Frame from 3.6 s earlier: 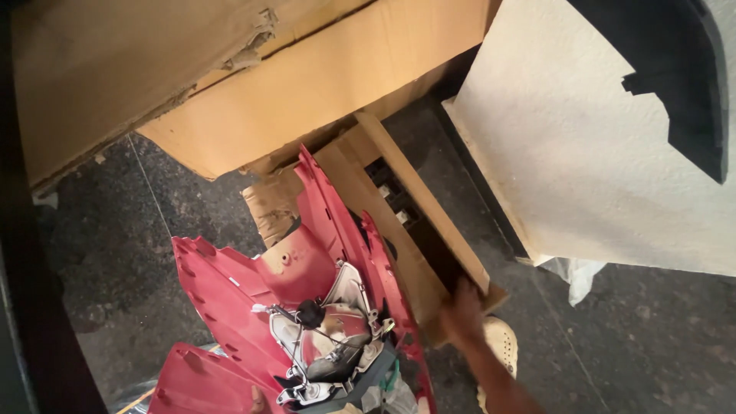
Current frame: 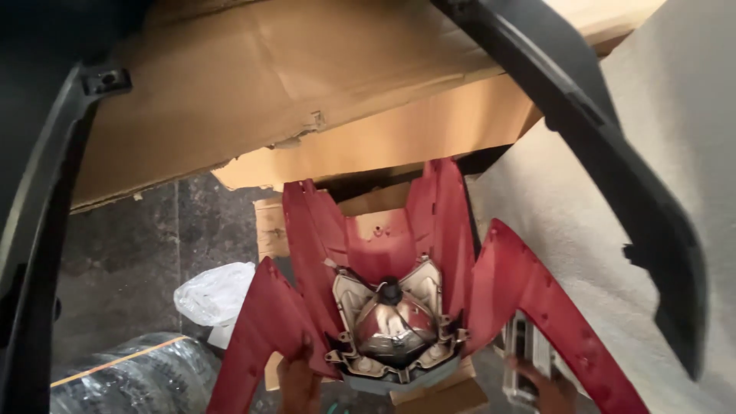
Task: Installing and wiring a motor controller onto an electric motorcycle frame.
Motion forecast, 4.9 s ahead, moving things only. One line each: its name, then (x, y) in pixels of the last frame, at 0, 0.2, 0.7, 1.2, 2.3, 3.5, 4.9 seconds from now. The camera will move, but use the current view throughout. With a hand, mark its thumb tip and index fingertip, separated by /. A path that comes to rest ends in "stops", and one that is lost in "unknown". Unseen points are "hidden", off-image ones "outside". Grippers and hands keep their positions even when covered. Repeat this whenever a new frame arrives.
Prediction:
red fairing with headlight: (389, 310) (376, 304) (397, 294) (397, 294) hidden hidden hidden
silver finned motor controller: (531, 359) (508, 394) outside outside hidden hidden hidden
left hand: (303, 343)/(311, 339) (295, 335)/(299, 332) (297, 400)/(299, 397) outside unknown

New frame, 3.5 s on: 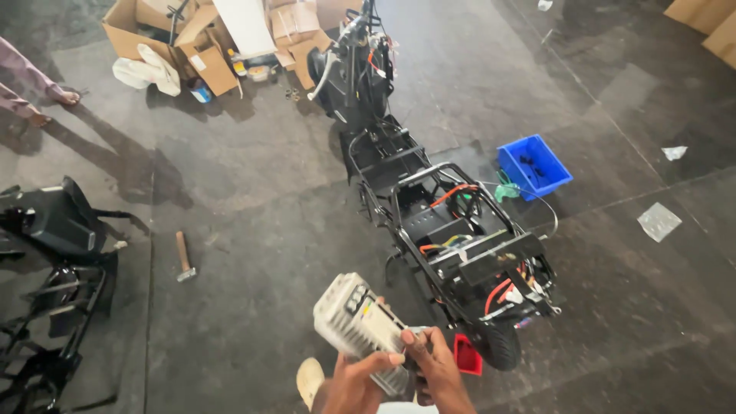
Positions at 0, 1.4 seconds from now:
silver finned motor controller: (362, 328) (291, 158)
left hand: (390, 364)/(378, 306) (309, 179)/(305, 132)
right hand: (412, 337)/(421, 349) (324, 165)/(308, 166)

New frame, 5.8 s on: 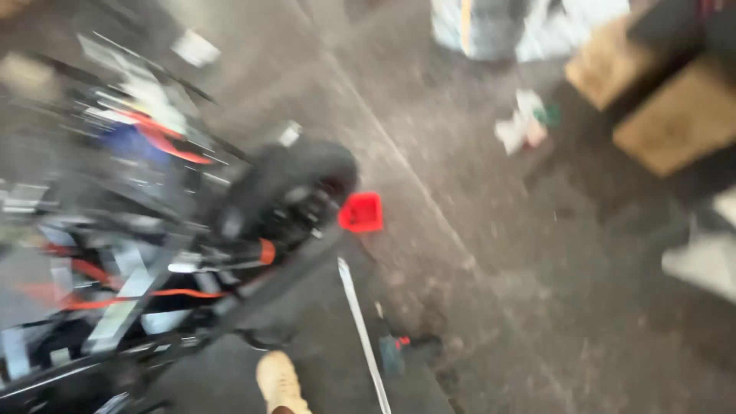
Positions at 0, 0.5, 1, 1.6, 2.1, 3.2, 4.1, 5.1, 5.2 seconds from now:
silver finned motor controller: hidden outside outside outside (111, 131) outside (202, 176) (84, 148) (83, 144)
long green-handled screwdriver: hidden hidden (203, 244) outside outside outside outside outside outside

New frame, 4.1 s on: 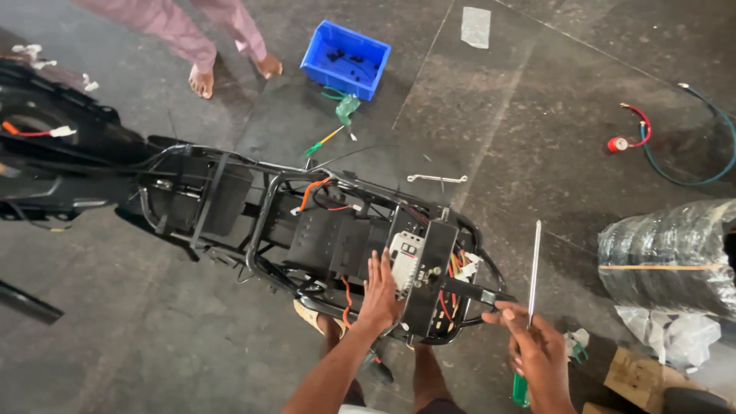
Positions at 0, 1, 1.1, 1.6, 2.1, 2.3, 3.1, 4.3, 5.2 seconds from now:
long green-handled screwdriver: (530, 313) (399, 292) (365, 308) (265, 370) outside outside (370, 286) stops
red and black wiring harness: (449, 293) (449, 293) (449, 293) (449, 293) (449, 293) (449, 293) (449, 293) (437, 225) (434, 261)
left hand: (407, 295)/(382, 254) (349, 281)/(374, 278) (330, 296)/(365, 298) (258, 359)/(266, 353) outside outside (394, 291)/(372, 282) (387, 295)/(373, 285) (385, 290)/(372, 282)
right hand: (510, 319)/(498, 308) (401, 311)/(385, 286) (374, 318)/(355, 298) (322, 336)/(316, 329) (412, 222)/(422, 204) (418, 222)/(423, 207) (414, 220)/(423, 208) (414, 212)/(421, 201) (411, 220)/(423, 219)

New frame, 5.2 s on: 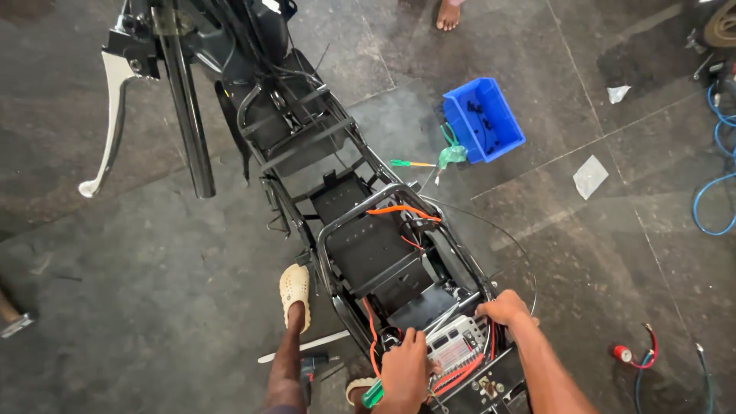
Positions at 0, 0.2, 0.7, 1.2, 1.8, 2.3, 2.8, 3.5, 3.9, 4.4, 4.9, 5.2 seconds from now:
long green-handled screwdriver: (414, 348) (414, 345) (414, 342) (422, 333) (409, 340) (405, 337) (409, 343) (409, 331) (413, 331) (414, 322) (435, 327) (425, 296)
red and black wiring harness: (474, 362) (478, 360) (475, 355) (469, 331) (465, 327) (457, 333) (455, 346) (464, 337) (472, 337) (473, 345) (476, 341) (480, 334)
left hand: (423, 359)/(418, 343) (424, 358)/(419, 343) (421, 359)/(417, 345) (418, 346)/(415, 339) (420, 362)/(414, 347) (416, 346)/(415, 342) (441, 363)/(420, 352) (427, 346)/(421, 343) (428, 341)/(423, 339) (427, 335)/(426, 331) (445, 344)/(439, 341) (442, 309)/(434, 311)
right hand: (479, 312)/(490, 318) (482, 317)/(490, 317) (484, 315)/(497, 314) (475, 311)/(475, 305) (493, 317)/(479, 301) (475, 331)/(464, 314) (479, 354)/(456, 315) (477, 345)/(475, 333) (498, 353)/(494, 345) (492, 348)/(485, 329) (489, 338)/(485, 329) (499, 330)/(491, 322)

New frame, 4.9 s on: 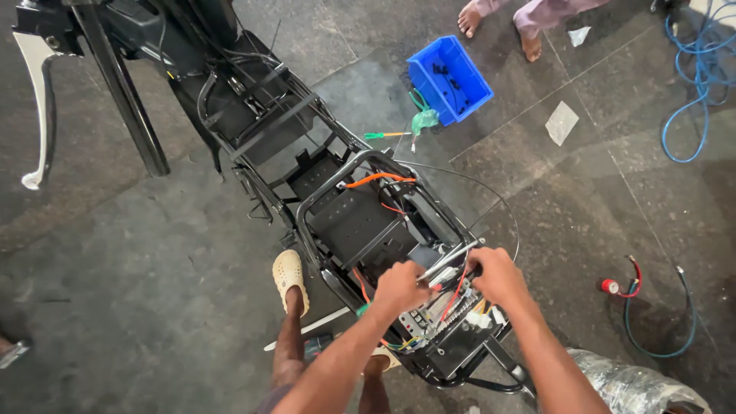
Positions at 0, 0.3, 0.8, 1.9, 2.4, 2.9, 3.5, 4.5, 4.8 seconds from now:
long green-handled screwdriver: (421, 278) (407, 250) (428, 253) (439, 242) (434, 250) (444, 236) (456, 223) (441, 233) (437, 242)
red and black wiring harness: (458, 282) (461, 274) (462, 274) (454, 268) (448, 270) (459, 278) (458, 267) (466, 273) (467, 274)
left hand: (432, 292)/(426, 291) (424, 259)/(417, 263) (439, 270)/(433, 268) (462, 251)/(451, 256) (447, 268)/(443, 263) (450, 252)/(438, 243) (453, 234)/(447, 229) (446, 253)/(437, 254) (439, 262)/(438, 263)
right hand: (474, 282)/(470, 274) (483, 273)/(475, 268) (486, 275)/(474, 263) (472, 267)/(473, 248) (467, 265)/(462, 254) (460, 266)/(471, 262) (461, 258)/(476, 239) (472, 269)/(461, 257) (471, 274)/(456, 258)

